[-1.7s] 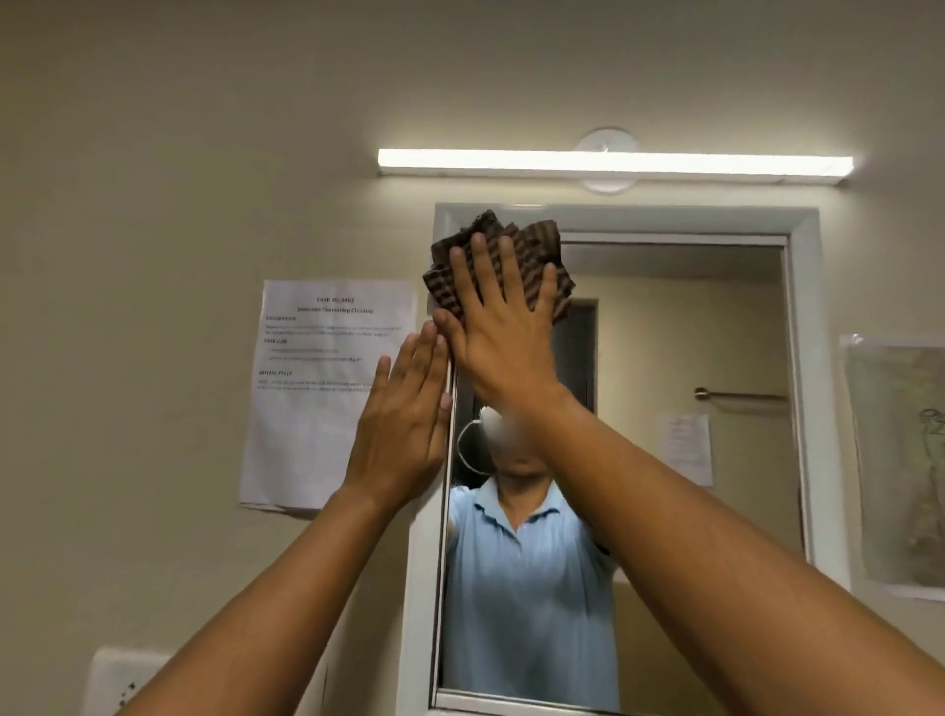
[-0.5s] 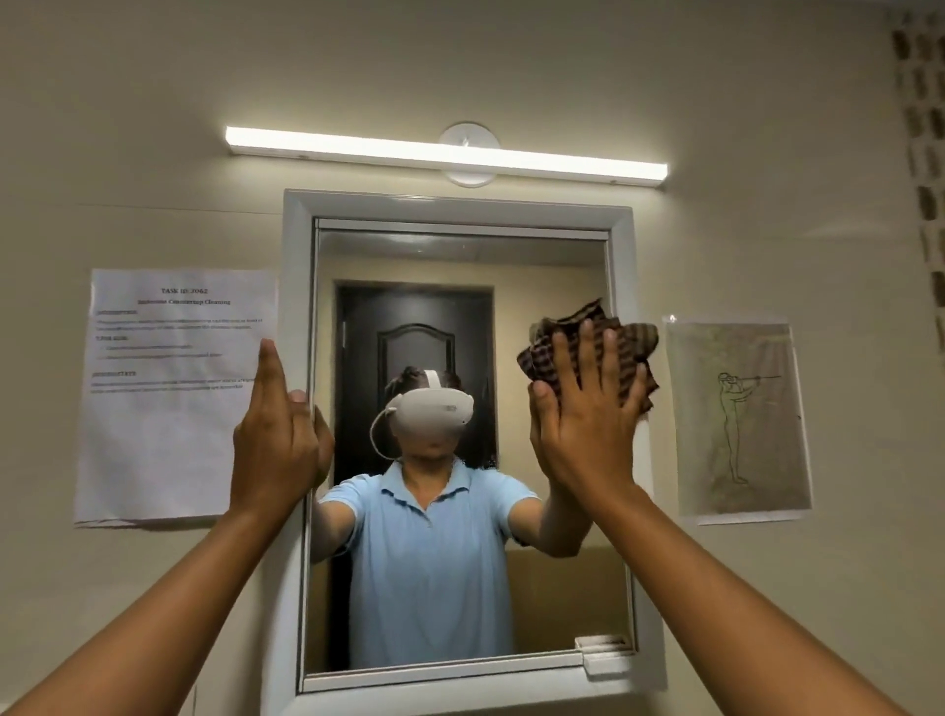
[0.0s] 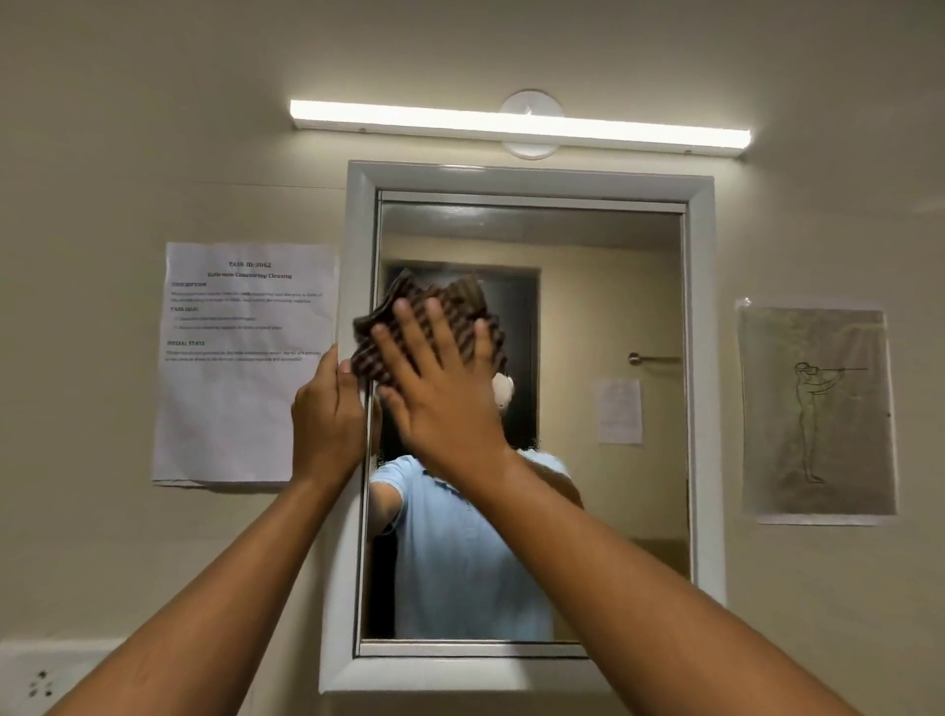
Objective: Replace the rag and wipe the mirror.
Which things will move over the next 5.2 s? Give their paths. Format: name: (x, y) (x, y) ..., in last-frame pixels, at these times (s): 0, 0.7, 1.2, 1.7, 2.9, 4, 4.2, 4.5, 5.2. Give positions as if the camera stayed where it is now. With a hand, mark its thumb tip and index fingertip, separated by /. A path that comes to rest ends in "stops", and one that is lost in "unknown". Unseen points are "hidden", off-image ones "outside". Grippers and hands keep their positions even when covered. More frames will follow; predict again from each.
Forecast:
brown checkered rag: (431, 328) (647, 344) (524, 399) (431, 304) (642, 396) (425, 359) (423, 416) (424, 525) (636, 435)
left hand: (342, 359)/(355, 377) (348, 360)/(360, 389) (341, 359)/(357, 376) (344, 361)/(361, 380) (339, 371)/(352, 392) (338, 376)/(355, 394) (339, 377)/(354, 397) (341, 423)/(356, 448) (332, 450)/(347, 472)
right hand: (390, 384)/(390, 322) (599, 385)/(619, 329) (474, 453)/(477, 390) (384, 354)/(389, 294) (595, 431)/(616, 377) (378, 411)/(388, 349) (377, 473)/(384, 408) (387, 592)/(377, 524) (592, 472)/(612, 416)

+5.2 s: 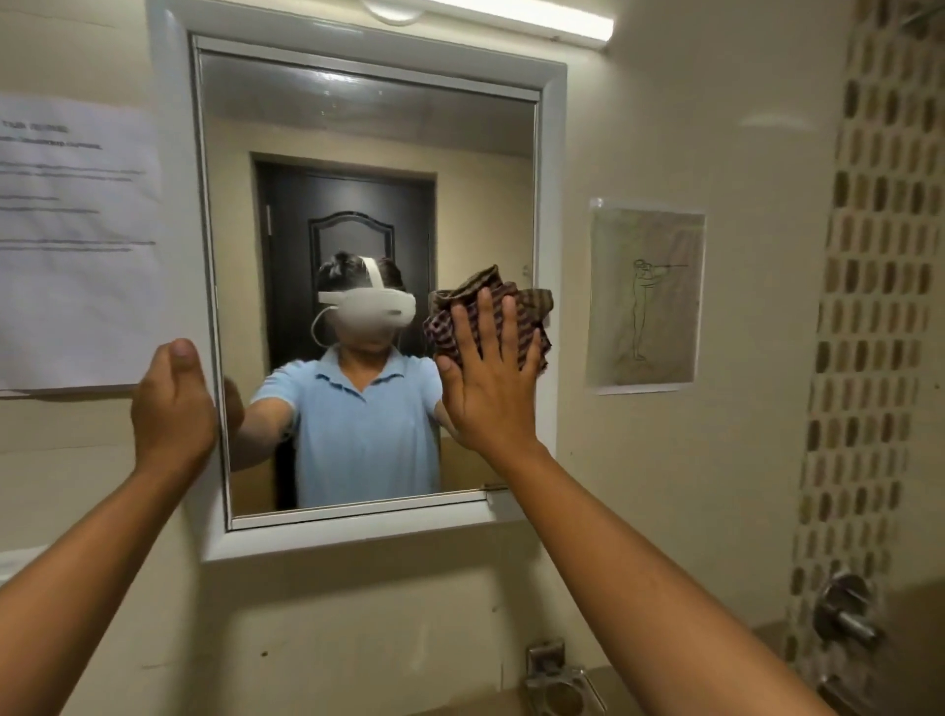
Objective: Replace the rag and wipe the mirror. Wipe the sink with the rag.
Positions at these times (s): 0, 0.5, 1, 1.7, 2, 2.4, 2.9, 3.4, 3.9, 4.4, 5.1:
brown checkered rag: (489, 320) (442, 398) (285, 375) (422, 405) (498, 418) (401, 464) (289, 520) (460, 517) (611, 665) outside outside
left hand: (176, 343)/(201, 368) (184, 349)/(209, 357) (181, 346)/(212, 376) (173, 352)/(201, 377) (171, 350)/(201, 375) (173, 353)/(208, 370) (172, 357)/(206, 378) (154, 354)/(199, 374) (230, 568)/(206, 549) outside outside
right hand: (450, 356)/(468, 304) (392, 430)/(412, 376) (241, 438)/(237, 373) (399, 457)/(387, 404) (441, 448)/(484, 400) (392, 537)/(377, 455) (296, 563)/(258, 535) (482, 562)/(433, 532) (609, 686)/(605, 631) outside outside

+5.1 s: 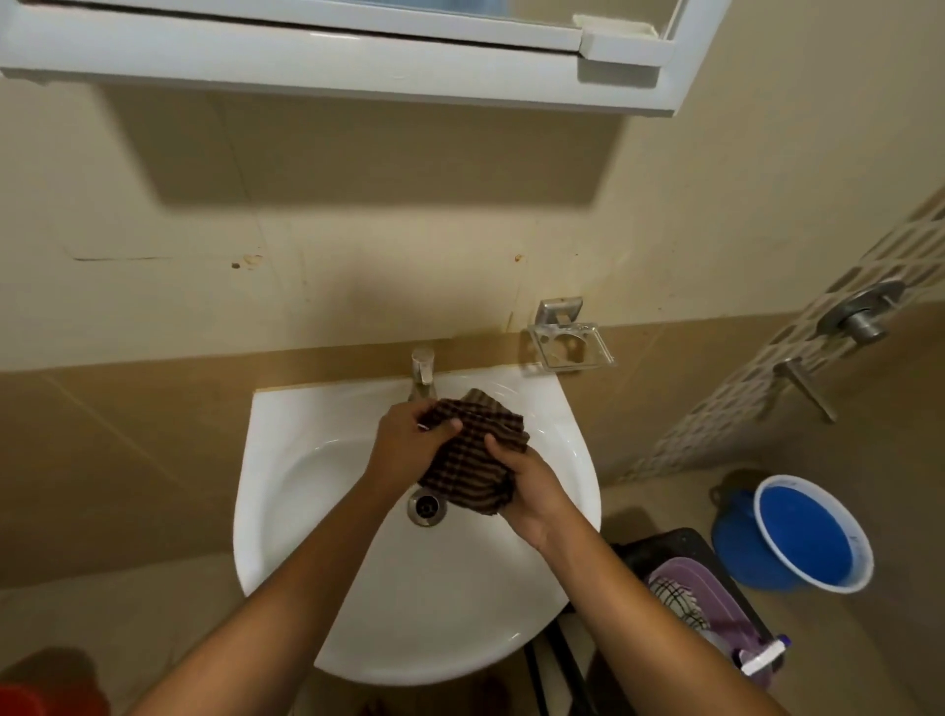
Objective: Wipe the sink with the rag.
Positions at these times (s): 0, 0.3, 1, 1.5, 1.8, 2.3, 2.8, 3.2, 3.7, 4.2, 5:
brown checkered rag: (474, 450) (509, 384) (468, 409) (498, 400) (485, 393) (570, 463) (566, 490) (475, 617) (393, 643) (303, 605) (258, 537)
left hand: (458, 422)/(458, 416) (432, 412)/(414, 404) (435, 410)/(413, 400) (434, 412)/(415, 400) (433, 413)/(413, 401) (437, 412)/(418, 403) (431, 496)/(415, 488) (437, 570)/(438, 553) (493, 647)/(449, 632) (361, 633)/(334, 617) (307, 561)/(282, 505)
right hand: (484, 439)/(469, 431) (508, 399)/(501, 372) (467, 440)/(454, 399) (462, 423)/(483, 374) (459, 418)/(461, 378) (555, 480)/(543, 451) (547, 508)/(544, 505) (417, 648)/(423, 644) (499, 598)/(498, 579) (522, 587)/(530, 611) (522, 588)/(520, 595)

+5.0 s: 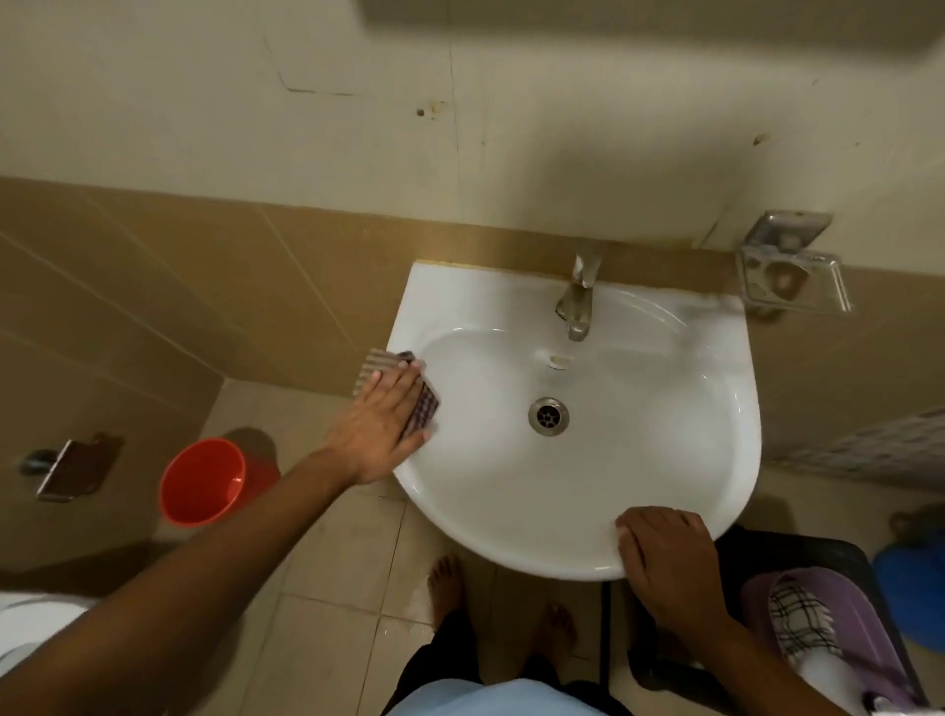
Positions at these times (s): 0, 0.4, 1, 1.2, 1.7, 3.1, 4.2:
brown checkered rag: (396, 391) (420, 304) (512, 316) (545, 341) (644, 336) (457, 423) (628, 397)
left hand: (432, 426)/(419, 371) (462, 337)/(426, 273) (566, 338)/(541, 289) (593, 355)/(566, 321) (698, 358)/(676, 312) (522, 476)/(488, 425) (459, 442)/(440, 423)
right hand: (633, 527)/(626, 532) (626, 527)/(619, 531) (620, 533)/(622, 540) (617, 533)/(618, 543) (680, 495)/(654, 496) (581, 462)/(578, 461) (653, 451)/(637, 409)

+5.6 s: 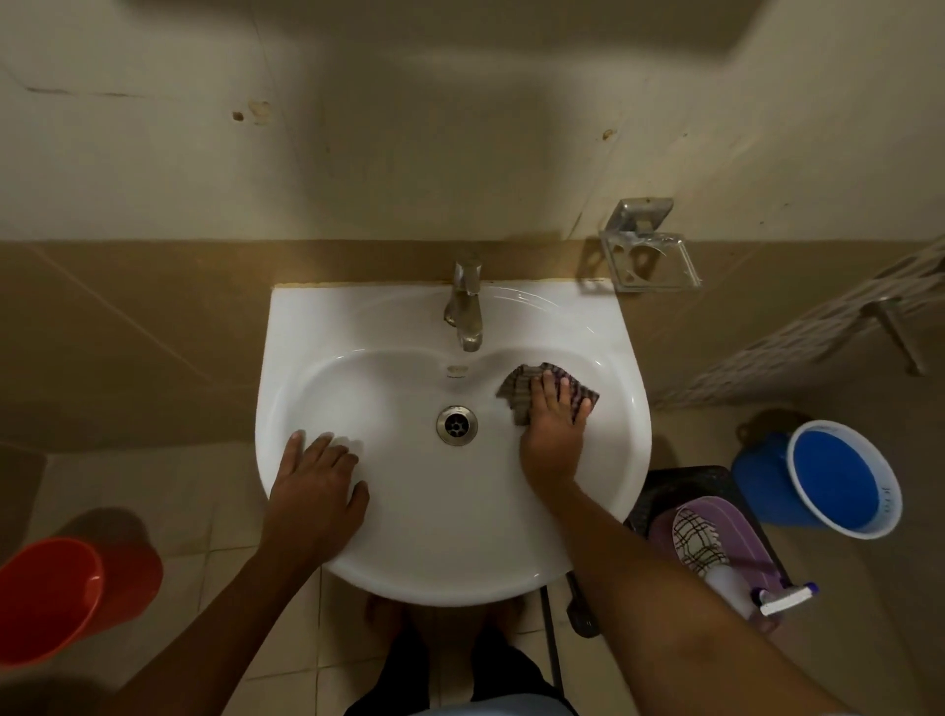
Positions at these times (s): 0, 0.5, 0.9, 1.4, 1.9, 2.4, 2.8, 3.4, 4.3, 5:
brown checkered rag: (546, 394) (492, 368) (446, 345) (385, 314) (466, 352) (605, 356) (579, 509) (417, 497) (537, 501) (818, 550)
left hand: (361, 487)/(346, 478) (362, 487)/(348, 483) (364, 488)/(352, 472) (359, 490)/(347, 486) (358, 491)/(344, 477) (364, 493)/(336, 476) (369, 491)/(342, 461) (336, 427)/(376, 443) (530, 478)/(543, 468) (839, 540)/(838, 534)

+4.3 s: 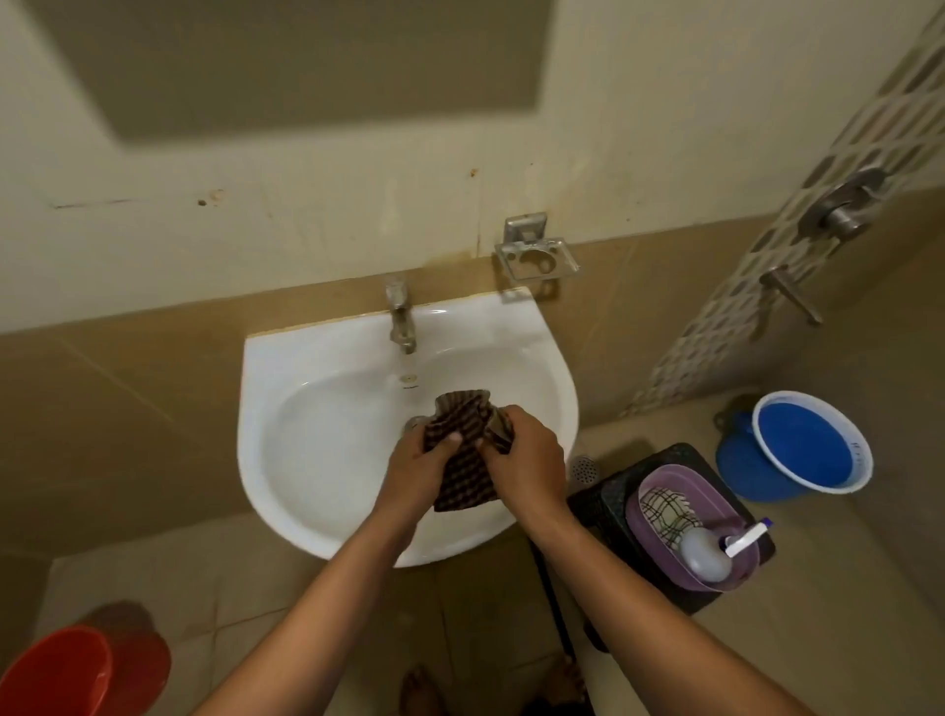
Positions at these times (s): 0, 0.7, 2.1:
brown checkered rag: (467, 447) (719, 459) (673, 517)
left hand: (455, 427)/(464, 417) (732, 446)/(732, 443) (661, 506)/(659, 490)
right hand: (483, 430)/(488, 422) (717, 482)/(708, 478) (687, 536)/(687, 534)

